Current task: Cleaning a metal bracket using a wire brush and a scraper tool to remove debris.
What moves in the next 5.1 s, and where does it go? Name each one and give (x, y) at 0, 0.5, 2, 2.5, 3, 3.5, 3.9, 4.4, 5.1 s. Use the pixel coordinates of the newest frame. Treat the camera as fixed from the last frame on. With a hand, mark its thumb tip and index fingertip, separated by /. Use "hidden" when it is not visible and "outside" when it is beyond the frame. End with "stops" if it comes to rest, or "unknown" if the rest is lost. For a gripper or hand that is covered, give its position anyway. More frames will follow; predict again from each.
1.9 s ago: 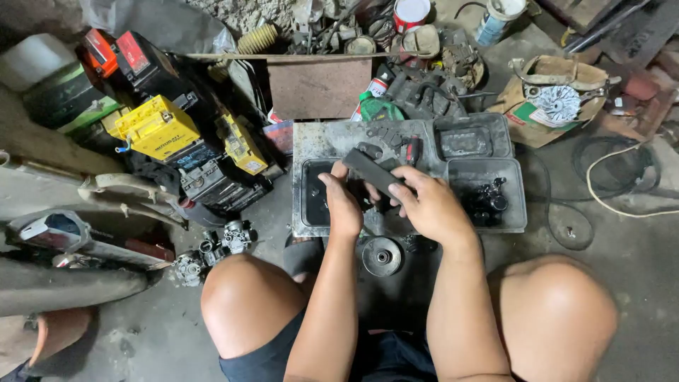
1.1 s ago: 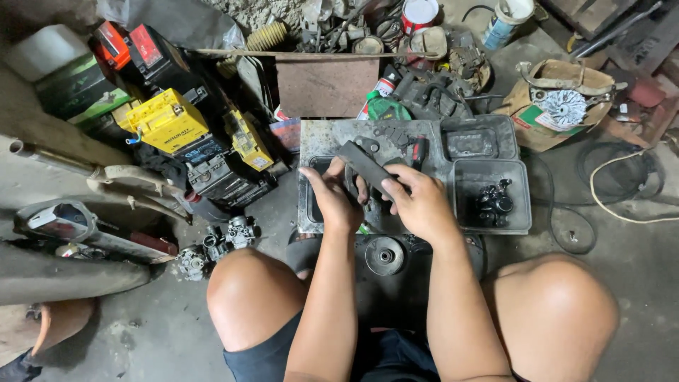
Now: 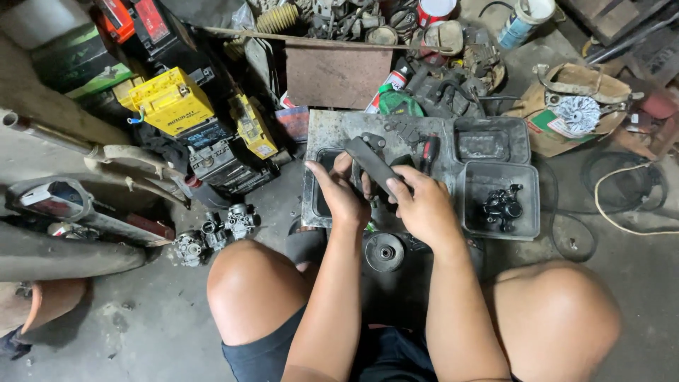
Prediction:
left hand: (301, 162)/(360, 147) (309, 167)/(363, 150) (314, 160)/(367, 146) (313, 157)/(359, 146) (315, 150)/(362, 142) (323, 151)/(371, 146) (310, 147)/(360, 139) (315, 150)/(359, 149) (321, 158)/(359, 158)

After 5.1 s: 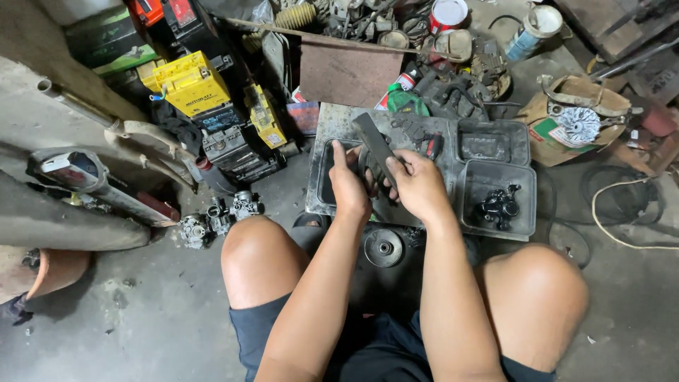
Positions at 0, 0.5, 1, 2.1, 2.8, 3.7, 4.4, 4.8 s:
dark-handled wire brush: (381, 151) (373, 158) (367, 148) (364, 152) (365, 157) (369, 170) (424, 130) (419, 146)
curved metal bracket: (365, 163) (350, 160) (355, 165) (350, 166) (348, 166) (341, 165) (363, 175) (390, 184)
left hand: (330, 142)/(366, 145) (316, 139)/(351, 140) (326, 144)/(358, 147) (317, 145)/(354, 146) (309, 146)/(350, 145) (298, 141)/(340, 137) (350, 142)/(363, 159) (357, 145)/(394, 174)
right hand: (391, 162)/(388, 159) (384, 166)/(383, 166) (379, 160)/(375, 160) (375, 162)/(372, 162) (374, 167)/(375, 166) (382, 176)/(381, 172) (409, 148)/(410, 148) (412, 166)/(417, 168)

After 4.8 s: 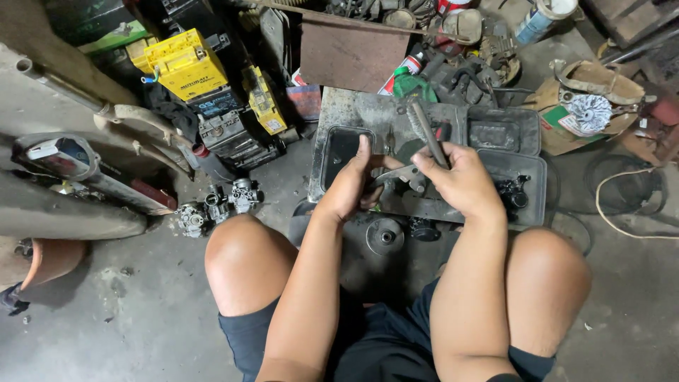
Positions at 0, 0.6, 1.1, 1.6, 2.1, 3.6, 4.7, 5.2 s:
dark-handled wire brush: (426, 135) (419, 156) (467, 121) (427, 118) (413, 121) (411, 143) (406, 145) (405, 151)
curved metal bracket: (395, 175) (392, 182) (408, 121) (384, 110) (370, 122) (377, 114) stops
left hand: (361, 133)/(399, 165) (326, 120)/(366, 123) (350, 134)/(353, 158) (363, 139)/(377, 112) (380, 156)/(377, 124) (388, 151)/(392, 128) (391, 153)/(391, 132) (388, 146)/(387, 126)
right hand: (419, 156)/(424, 158) (415, 182)/(417, 185) (439, 138)/(434, 140) (400, 137)/(396, 148) (389, 144)/(385, 150) (410, 151)/(416, 147) (407, 152)/(411, 151) (405, 159)/(411, 160)

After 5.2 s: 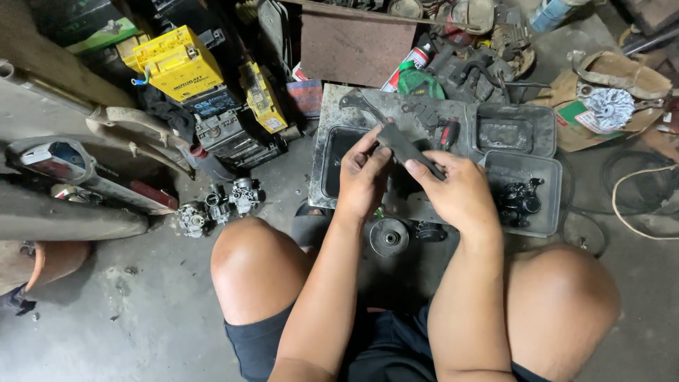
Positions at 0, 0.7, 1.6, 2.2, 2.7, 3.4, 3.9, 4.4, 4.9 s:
dark-handled wire brush: (411, 154) (411, 148) (412, 153) (416, 151) (429, 145) (441, 129) (437, 135) (471, 116) (462, 125)
curved metal bracket: (376, 118) (386, 124) (383, 124) (394, 130) (412, 148) (427, 154) (423, 151) (426, 148) (422, 153)
left hand: (392, 150)/(392, 128) (401, 161)/(405, 143) (391, 165)/(399, 158) (402, 157)/(408, 150) (413, 168)/(418, 156) (424, 180)/(431, 161) (416, 178)/(424, 160) (421, 180)/(432, 167) (421, 175)/(428, 178)
right hand: (411, 164)/(417, 162) (409, 156)/(414, 155) (412, 163)/(418, 159) (417, 159)/(423, 158) (428, 154)/(434, 151) (439, 141)/(445, 135) (434, 147)/(442, 141) (479, 131)/(457, 130) (430, 148)/(435, 138)

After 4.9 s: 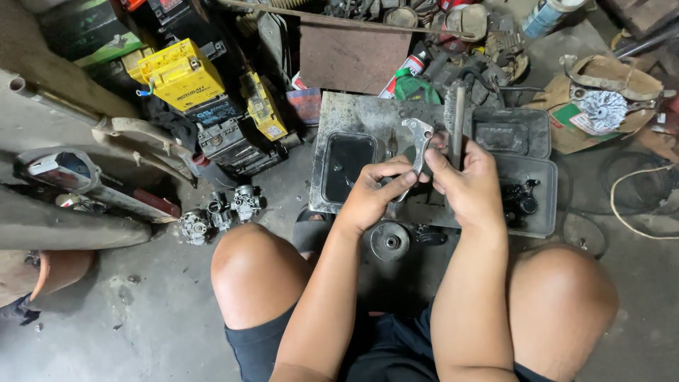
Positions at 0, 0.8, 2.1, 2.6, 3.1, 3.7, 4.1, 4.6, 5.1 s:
dark-handled wire brush: (456, 126) (413, 137) (419, 155) (420, 160) (418, 160) (415, 165) (419, 164) (416, 162) (425, 164)
curved metal bracket: (418, 154) (394, 151) (385, 135) (385, 129) (384, 129) (385, 131) (386, 131) stops
left hand: (418, 175)/(424, 178) (389, 148)/(401, 159) (402, 164)/(396, 136) (398, 167)/(394, 137) (398, 169)/(392, 140) (394, 173)/(393, 138) (396, 172)/(394, 138) (401, 173)/(401, 136) (402, 175)/(398, 142)
right hand: (425, 149)/(430, 140) (419, 151)/(413, 149) (420, 167)/(424, 158) (425, 172)/(431, 164) (420, 172)/(425, 164) (420, 176)/(423, 166) (425, 178)/(430, 168) (423, 173)/(427, 164) (427, 180)/(433, 171)

